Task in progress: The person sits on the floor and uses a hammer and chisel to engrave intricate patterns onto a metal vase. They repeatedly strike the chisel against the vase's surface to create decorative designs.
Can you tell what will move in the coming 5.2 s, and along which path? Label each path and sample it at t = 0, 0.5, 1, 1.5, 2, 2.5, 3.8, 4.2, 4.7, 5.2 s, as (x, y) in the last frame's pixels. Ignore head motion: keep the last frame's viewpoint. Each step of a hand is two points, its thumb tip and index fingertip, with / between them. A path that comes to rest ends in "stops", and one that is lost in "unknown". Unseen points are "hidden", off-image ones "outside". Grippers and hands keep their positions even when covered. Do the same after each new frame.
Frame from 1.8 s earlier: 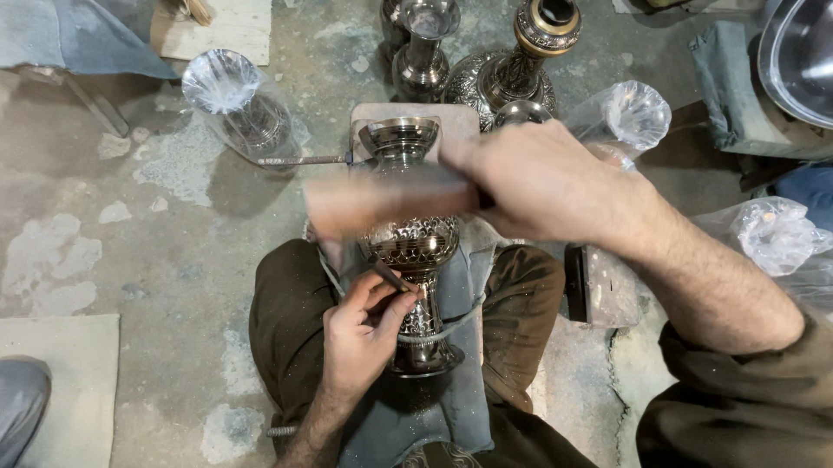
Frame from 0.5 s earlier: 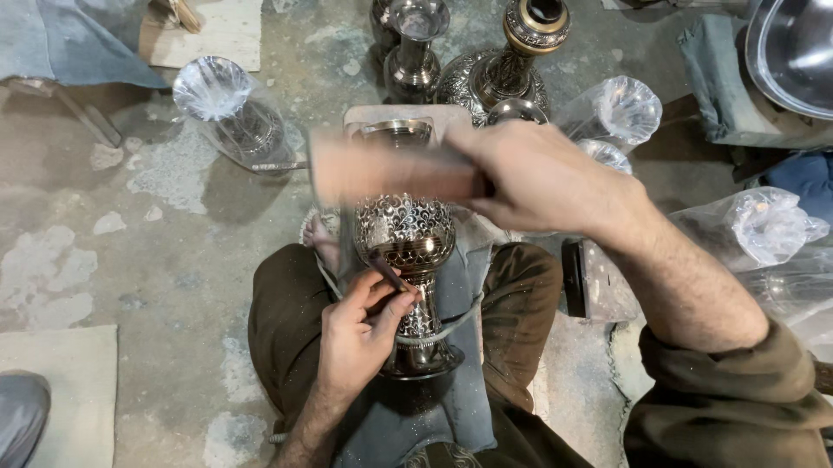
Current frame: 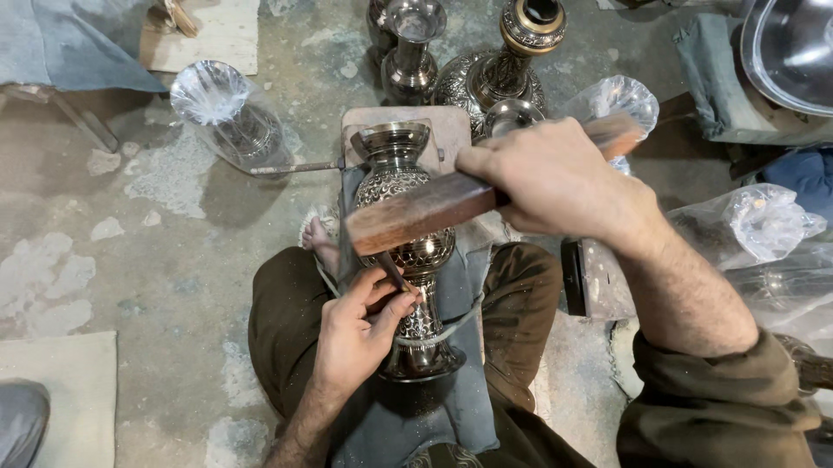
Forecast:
wooden mallet stick: (482, 190) (475, 169) (496, 199) (488, 197) (486, 210) (489, 203) (575, 290) (473, 304) (514, 287) (497, 247)
small metal chisel: (394, 273) (398, 269) (397, 286) (378, 299) (388, 301) (394, 296) (337, 273) (365, 328) (394, 283) (381, 301)
left hand: (407, 296)/(398, 273) (410, 295)/(403, 268) (409, 303)/(402, 280) (398, 312)/(385, 295) (399, 312)/(386, 294) (405, 310)/(393, 287) (356, 297)/(353, 272) (364, 358)/(372, 329) (399, 309)/(399, 284) (400, 319)/(390, 293)
right hand: (499, 196)/(481, 176) (513, 191)/(486, 175) (514, 207)/(500, 183) (494, 199)/(473, 173) (458, 205)/(454, 192) (479, 193)/(451, 172) (496, 312)/(508, 298) (465, 348)/(465, 316) (495, 328)/(507, 287) (521, 266)/(504, 228)

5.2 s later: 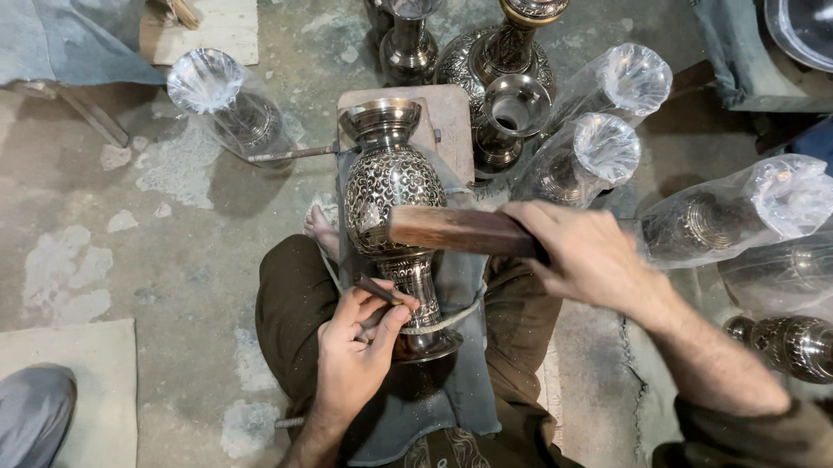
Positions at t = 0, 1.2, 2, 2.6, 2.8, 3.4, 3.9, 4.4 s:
wooden mallet stick: (501, 234) (443, 186) (468, 197) (507, 197) (486, 208) (471, 197) (482, 205) (488, 176)
small metal chisel: (381, 291) (392, 286) (397, 284) (402, 282) (397, 287) (392, 287) (395, 288) (398, 290)
left hand: (401, 309)/(390, 284) (406, 308)/(398, 281) (407, 308)/(402, 279) (415, 308)/(407, 283) (411, 307)/(399, 281) stops
right hand: (527, 253)/(509, 214) (477, 199)/(471, 180) (511, 191)/(493, 174) (521, 225)/(519, 188) (506, 219)/(501, 193) (519, 212)/(495, 198) (508, 209)/(497, 188) (500, 210)/(487, 176)

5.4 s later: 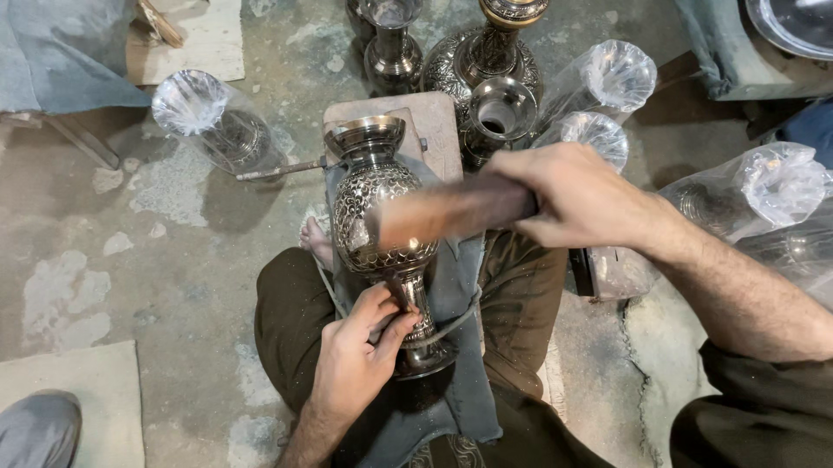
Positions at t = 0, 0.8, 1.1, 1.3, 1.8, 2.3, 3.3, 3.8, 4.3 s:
wooden mallet stick: (488, 204) (478, 252) (516, 244) (530, 236) (540, 243) (543, 259) (556, 257) (495, 245) (487, 217)
small metal chisel: (401, 295) (430, 283) (433, 282) (436, 283) (442, 289) (448, 293) (451, 287) (412, 289) (418, 288)
left hand: (412, 316)/(399, 287) (421, 310)/(425, 276) (423, 312)/(426, 278) (424, 314)/(427, 282) (425, 319)/(434, 289) (430, 320)/(443, 290) (433, 311)/(451, 278) (406, 319)/(406, 282) (410, 314)/(410, 280)
right hand: (509, 226)/(497, 195) (482, 292)/(489, 236) (503, 277)/(507, 260) (503, 277)/(512, 261) (512, 286)/(513, 258) (528, 291)/(527, 268) (506, 285)/(517, 271) (497, 267)/(496, 230) (485, 256)/(475, 215)

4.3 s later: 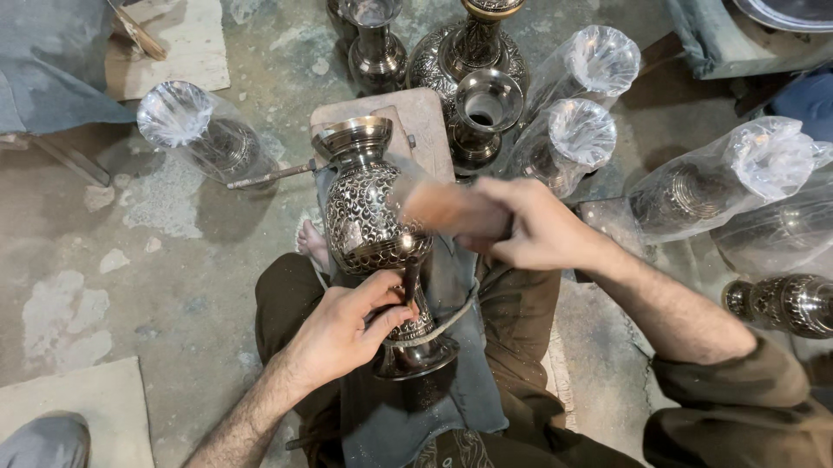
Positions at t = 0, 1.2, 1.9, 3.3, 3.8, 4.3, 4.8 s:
wooden mallet stick: (475, 212) (519, 213) (518, 235) (525, 282) (526, 283) (552, 291) (569, 279)
small metal chisel: (411, 286) (430, 279) (445, 279) (452, 292) (459, 291) (462, 289) (469, 290)
left hand: (405, 313)/(403, 278) (419, 305)/(425, 281) (432, 304)/(437, 279) (439, 307)/(456, 286) (439, 306)/(463, 283) (433, 300)/(464, 282) (441, 305)/(460, 287)
right hand: (476, 250)/(463, 210) (544, 245)/(529, 216) (516, 252)/(519, 220) (555, 329)/(568, 269) (557, 337)/(578, 282) (558, 335)/(580, 286) (558, 326)/(605, 279)

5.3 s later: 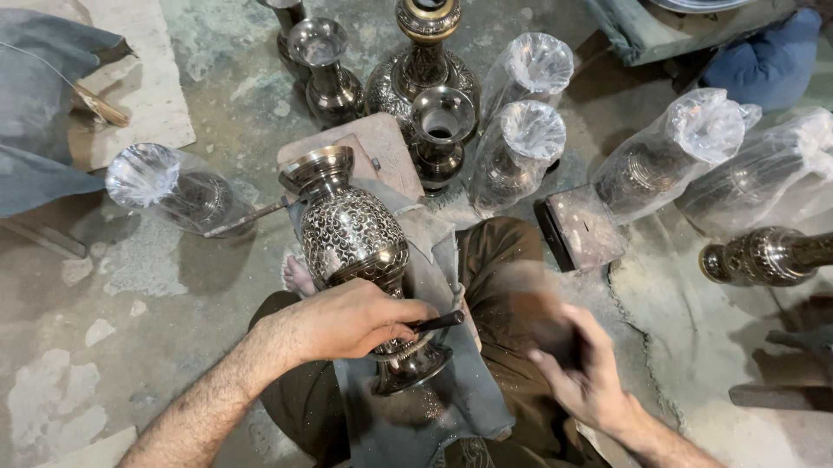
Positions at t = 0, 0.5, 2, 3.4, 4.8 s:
wooden mallet stick: (540, 316) (523, 248) (423, 212) (498, 299) (377, 197)
small metal chisel: (436, 322) (368, 279) (364, 286) (398, 297) (340, 296)
left hand: (409, 339)/(433, 315) (371, 307)/(361, 276) (362, 317)/(354, 283) (381, 326)/(396, 300) (361, 322)/(350, 300)
right hand: (530, 355)/(565, 312) (493, 318)/(516, 251) (447, 256)/(416, 195) (500, 326)/(511, 274) (409, 218)/(334, 169)

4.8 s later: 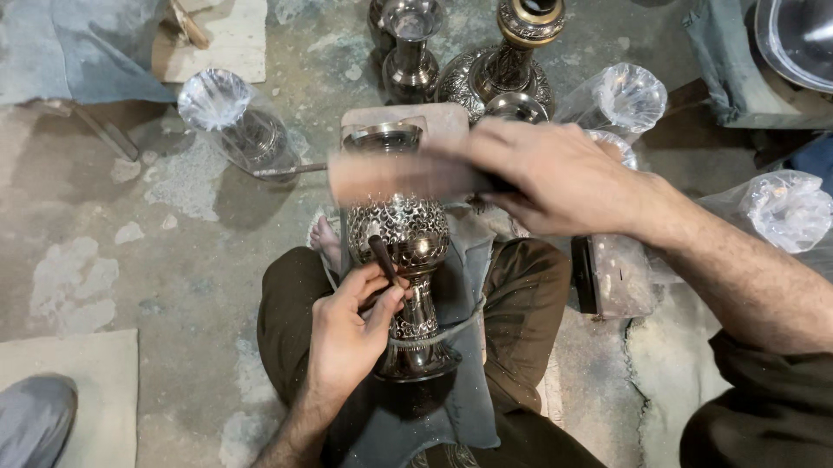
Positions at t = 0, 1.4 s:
wooden mallet stick: (456, 174) (426, 249)
small metal chisel: (384, 260) (327, 308)
left hand: (397, 291)/(392, 267) (358, 313)/(337, 299)
right hand: (478, 203)/(425, 135) (450, 264)/(383, 220)

